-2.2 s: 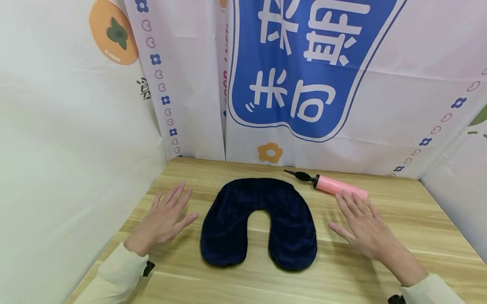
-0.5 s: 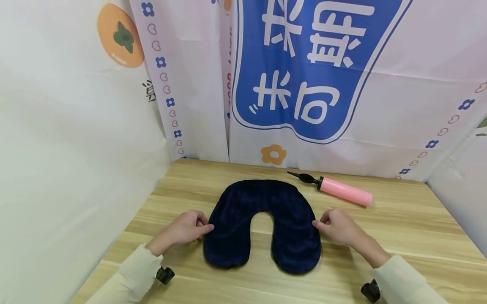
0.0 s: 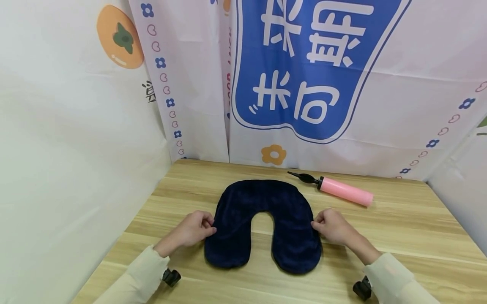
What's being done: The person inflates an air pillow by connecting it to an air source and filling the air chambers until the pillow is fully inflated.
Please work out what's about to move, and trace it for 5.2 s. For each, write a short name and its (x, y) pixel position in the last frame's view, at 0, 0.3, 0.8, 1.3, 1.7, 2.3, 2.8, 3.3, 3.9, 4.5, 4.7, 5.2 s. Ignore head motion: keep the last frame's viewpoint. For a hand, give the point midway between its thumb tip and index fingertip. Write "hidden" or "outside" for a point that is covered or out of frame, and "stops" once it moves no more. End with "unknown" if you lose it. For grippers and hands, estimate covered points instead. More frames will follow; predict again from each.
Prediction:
navy U-shaped inflatable neck pillow: (263, 198) (263, 198) (265, 200) (264, 201) (268, 201) (272, 204) (274, 204) (284, 209) (286, 211) (294, 222) (295, 223) (295, 227)
left hand: (208, 229) (208, 225) (208, 211) (200, 225) (202, 216) (200, 218) (201, 215) (210, 200) (205, 213) (219, 196) (212, 218) (216, 240)
right hand: (306, 226) (307, 225) (308, 239) (307, 226) (310, 233) (313, 233) (312, 232) (312, 246) (311, 221) (314, 244) (313, 228) (310, 225)

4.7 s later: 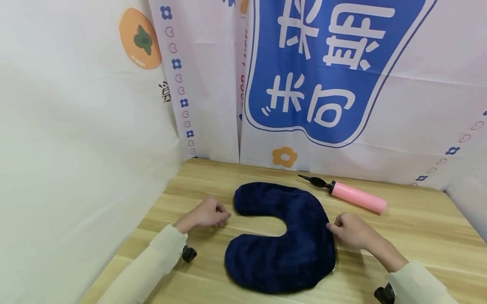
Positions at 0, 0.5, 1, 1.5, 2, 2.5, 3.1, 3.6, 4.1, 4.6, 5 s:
navy U-shaped inflatable neck pillow: (306, 226) (306, 231) (309, 252) (301, 249) (286, 220) (285, 220) (286, 220) (286, 219) (286, 213) stops
left hand: (223, 218) (227, 240) (232, 222) (229, 225) (219, 197) (240, 218) (272, 253) (273, 246) (276, 234) stops
right hand: (325, 232) (322, 229) (332, 259) (323, 253) (303, 224) (290, 249) (278, 262) (278, 253) (278, 238) (281, 238) (283, 239)

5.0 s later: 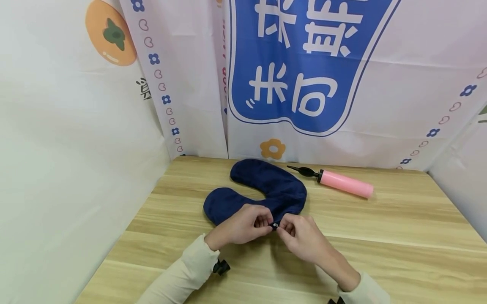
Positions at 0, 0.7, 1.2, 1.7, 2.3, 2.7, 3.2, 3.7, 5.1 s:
navy U-shaped inflatable neck pillow: (275, 207) (275, 208) (275, 208) (275, 208) (270, 211) (268, 207) (264, 213) (258, 222) (255, 228)
left hand: (266, 227) (265, 229) (265, 230) (263, 229) (259, 234) (273, 229) (257, 237) (247, 252) (228, 258)
right hand: (272, 231) (276, 232) (279, 232) (285, 227) (288, 226) (290, 228) (291, 224) (299, 212) (287, 220)

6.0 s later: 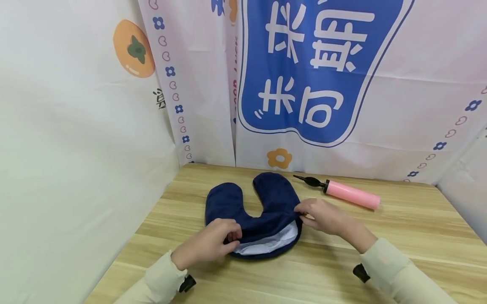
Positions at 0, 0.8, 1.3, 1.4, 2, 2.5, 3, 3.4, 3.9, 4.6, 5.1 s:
navy U-shaped inflatable neck pillow: (260, 230) (258, 223) (257, 220) (257, 220) (263, 225) (262, 227) (261, 228) (260, 226) (263, 226) (268, 225) (269, 226)
left hand: (234, 242) (222, 222) (224, 220) (227, 218) (259, 222) (258, 221) (258, 222) (260, 226) (262, 220) stops
right hand: (290, 216) (283, 210) (281, 209) (282, 209) (282, 208) (265, 226) (265, 231) (265, 228) (265, 220) (314, 202) (340, 194)

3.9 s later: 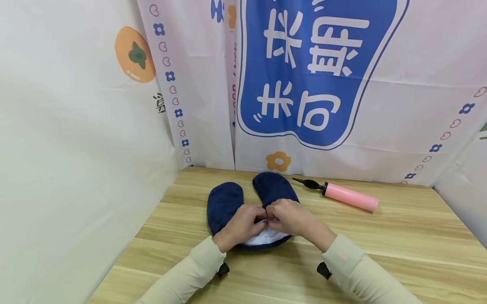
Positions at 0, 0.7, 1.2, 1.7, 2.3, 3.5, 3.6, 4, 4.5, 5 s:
navy U-shaped inflatable neck pillow: (263, 228) (268, 227) (269, 228) (269, 228) (269, 228) (270, 224) stops
pink hand air pump with black nozzle: (342, 195) (342, 195) (340, 194) (338, 193) (338, 194) (323, 229) (324, 230) (324, 231) (322, 235) (322, 239)
left hand: (261, 222) (264, 223) (264, 224) (264, 224) (265, 222) (267, 215) (267, 216) (268, 215) (268, 213) (268, 211)
right hand: (265, 222) (313, 203) (339, 196) (340, 197) (338, 199) (329, 234) (331, 237) (332, 239) (328, 244) (328, 249)

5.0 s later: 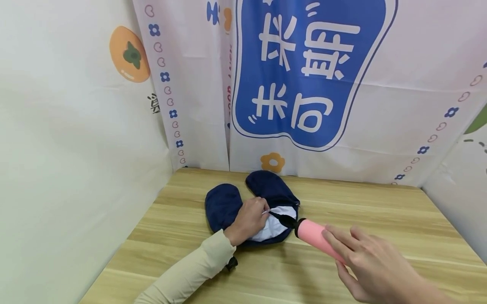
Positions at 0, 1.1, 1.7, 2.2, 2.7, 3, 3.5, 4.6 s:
navy U-shaped inflatable neck pillow: (267, 224) (269, 225) (266, 227) (269, 228) (264, 229) (263, 229) (260, 229) (255, 229)
left hand: (262, 211) (261, 211) (260, 216) (255, 221) (259, 221) (258, 219) (249, 220) (245, 219)

